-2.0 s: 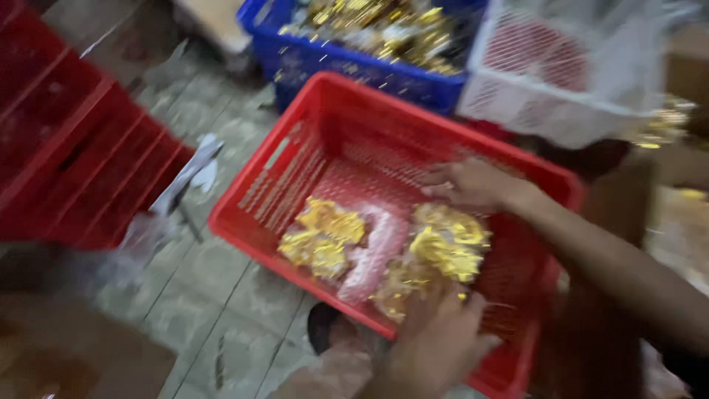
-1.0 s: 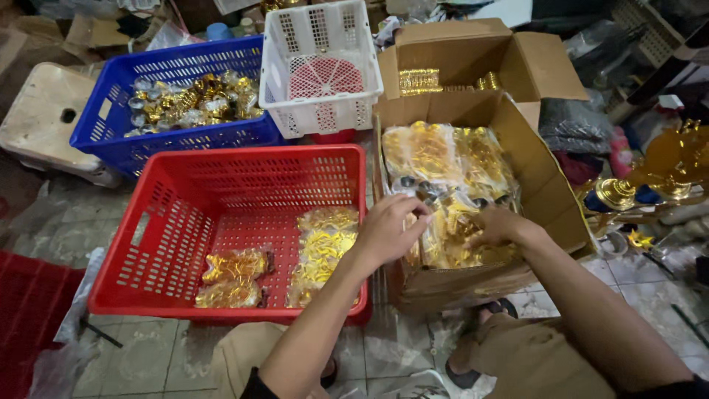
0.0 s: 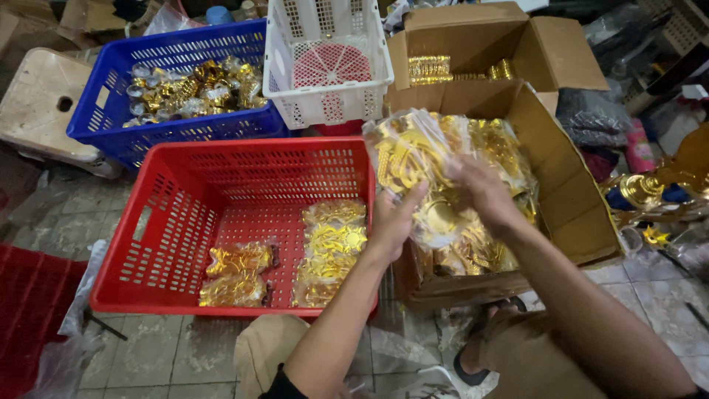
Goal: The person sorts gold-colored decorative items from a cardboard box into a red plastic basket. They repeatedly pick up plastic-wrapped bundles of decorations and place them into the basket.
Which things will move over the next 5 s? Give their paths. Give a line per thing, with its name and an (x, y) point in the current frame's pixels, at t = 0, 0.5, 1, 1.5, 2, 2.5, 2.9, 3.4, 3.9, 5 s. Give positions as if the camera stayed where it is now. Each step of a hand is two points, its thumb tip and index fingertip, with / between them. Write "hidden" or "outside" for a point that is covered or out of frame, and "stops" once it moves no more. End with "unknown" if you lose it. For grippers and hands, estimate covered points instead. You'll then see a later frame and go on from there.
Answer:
plastic bag of gold trophy ornaments: (419, 175) (402, 177) (402, 178) (400, 182) (403, 177) (408, 185) (414, 184) (415, 187) (411, 189) (409, 190)
plastic bag of gold star ornaments: hidden (467, 239) (473, 244) (483, 241) (526, 168) (426, 195) (433, 205) stops
plastic bag of gold ornaments: (498, 153) (498, 153) (498, 153) (498, 153) (498, 153) (498, 153) (498, 153) (498, 152) (509, 145) (532, 92)
left hand: (432, 188)/(427, 189) (413, 188)/(409, 187) (410, 189)/(406, 184) (405, 183)/(404, 188) (412, 190)/(410, 184) (433, 177)/(423, 179) (430, 192)/(406, 181) (427, 197)/(400, 178) (421, 194)/(400, 181) (421, 189)/(411, 186)
right hand: (455, 174)/(447, 175) (446, 248)/(481, 213) (455, 250)/(481, 225) (477, 241)/(503, 241) (538, 188)/(534, 203) (450, 193)/(447, 178) (485, 147)/(484, 154) (487, 183)/(524, 164) (526, 146)/(528, 148) (546, 151)/(555, 134)

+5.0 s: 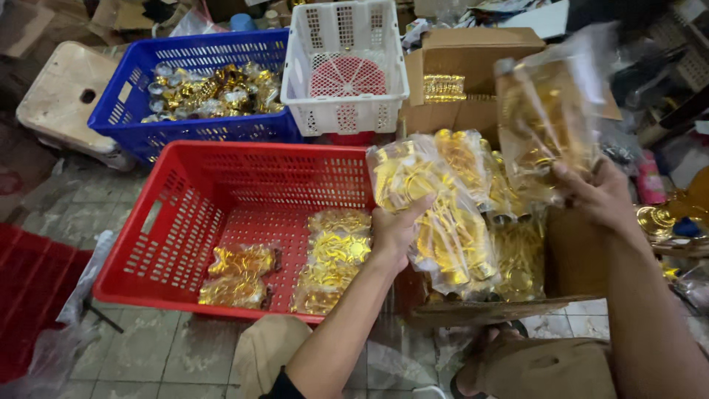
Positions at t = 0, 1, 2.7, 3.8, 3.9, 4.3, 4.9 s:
plastic bag of gold trophy ornaments: (421, 202) (401, 182) hidden hidden hidden hidden hidden
plastic bag of gold star ornaments: (439, 219) (477, 168) (231, 236) (241, 233) stops
plastic bag of gold medallion ornaments: hidden hidden hidden hidden hidden (438, 169) (457, 159)
left hand: (433, 202)/(422, 198) (393, 183)/(391, 180) unknown
right hand: (558, 175)/(569, 159) (501, 175)/(494, 187) (233, 237)/(237, 224) (260, 251)/(275, 252) (270, 220)/(276, 222) (453, 159)/(456, 165) (464, 179)/(467, 186)

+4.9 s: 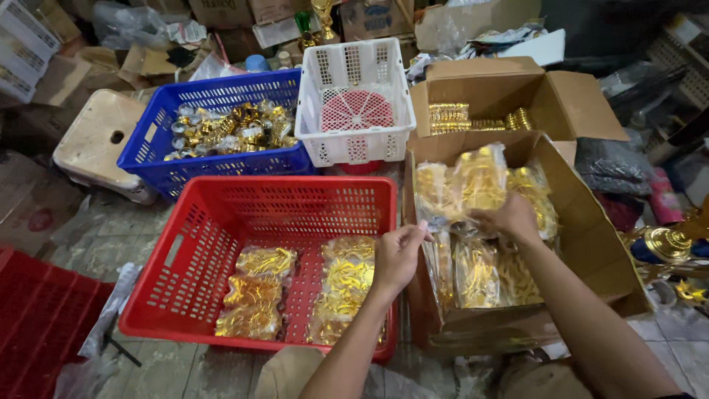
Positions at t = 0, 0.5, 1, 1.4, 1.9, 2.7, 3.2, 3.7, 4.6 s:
plastic bag of gold medallion ornaments: (480, 186) (453, 171) (409, 206) (412, 216) (393, 217) (391, 218) (398, 224) (413, 237) (248, 257)
plastic bag of gold star ornaments: hidden (481, 282) (481, 282) (479, 289) (483, 246) (483, 244) (530, 188) (425, 243) (281, 223)
left hand: (427, 233)/(434, 248) (436, 213)/(437, 219) (414, 209)/(412, 210) (415, 219)/(413, 219) (392, 220)/(377, 241) (390, 222)/(374, 247) (400, 229)/(386, 239) (435, 236)/(421, 234) (286, 264)/(280, 266)
right hand: (489, 206)/(492, 212) (481, 209)/(484, 222) (449, 267)/(460, 273) (447, 276)/(464, 278) (501, 259)/(516, 263) (515, 234)/(523, 240) (536, 198)/(548, 187) (438, 231)/(448, 253) (299, 235)/(316, 222)

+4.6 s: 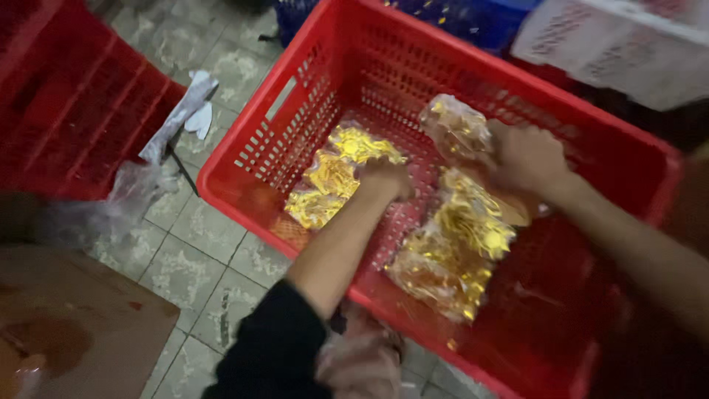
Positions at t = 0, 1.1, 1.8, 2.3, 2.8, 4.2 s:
plastic bag of gold star ornaments: (474, 150) (368, 126) (365, 125) (359, 124) (363, 130) (369, 138)
left hand: (419, 190)/(401, 181) (362, 149)/(360, 135) (374, 173)/(368, 168) (390, 157)/(386, 160) (393, 148)/(378, 121) (523, 162)/(513, 142)
right hand: (469, 167)/(500, 157) (377, 121)/(372, 108) (383, 144)/(384, 129) (389, 158)/(386, 126) (380, 172)/(381, 134) (691, 212)/(668, 172)

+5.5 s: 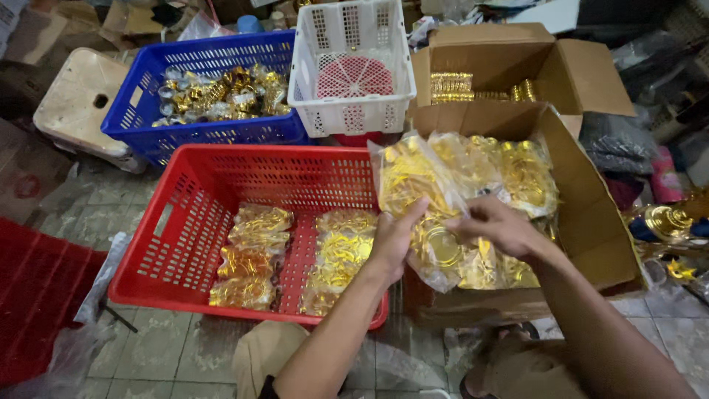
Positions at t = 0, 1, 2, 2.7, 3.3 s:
plastic bag of gold medallion ornaments: (421, 211) (375, 211) (372, 220) (305, 196) (303, 243)
plastic bag of gold star ornaments: (487, 260) (485, 195) (384, 230) (304, 190) (306, 239)
left hand: (431, 202)/(428, 206) (386, 211)/(378, 200) (368, 222)/(367, 222) (186, 212)/(194, 210) (166, 261)/(186, 249)
right hand: (450, 226)/(452, 230) (490, 193)/(487, 190) (428, 265)/(393, 260) (301, 182)/(315, 169) (309, 231)/(320, 219)

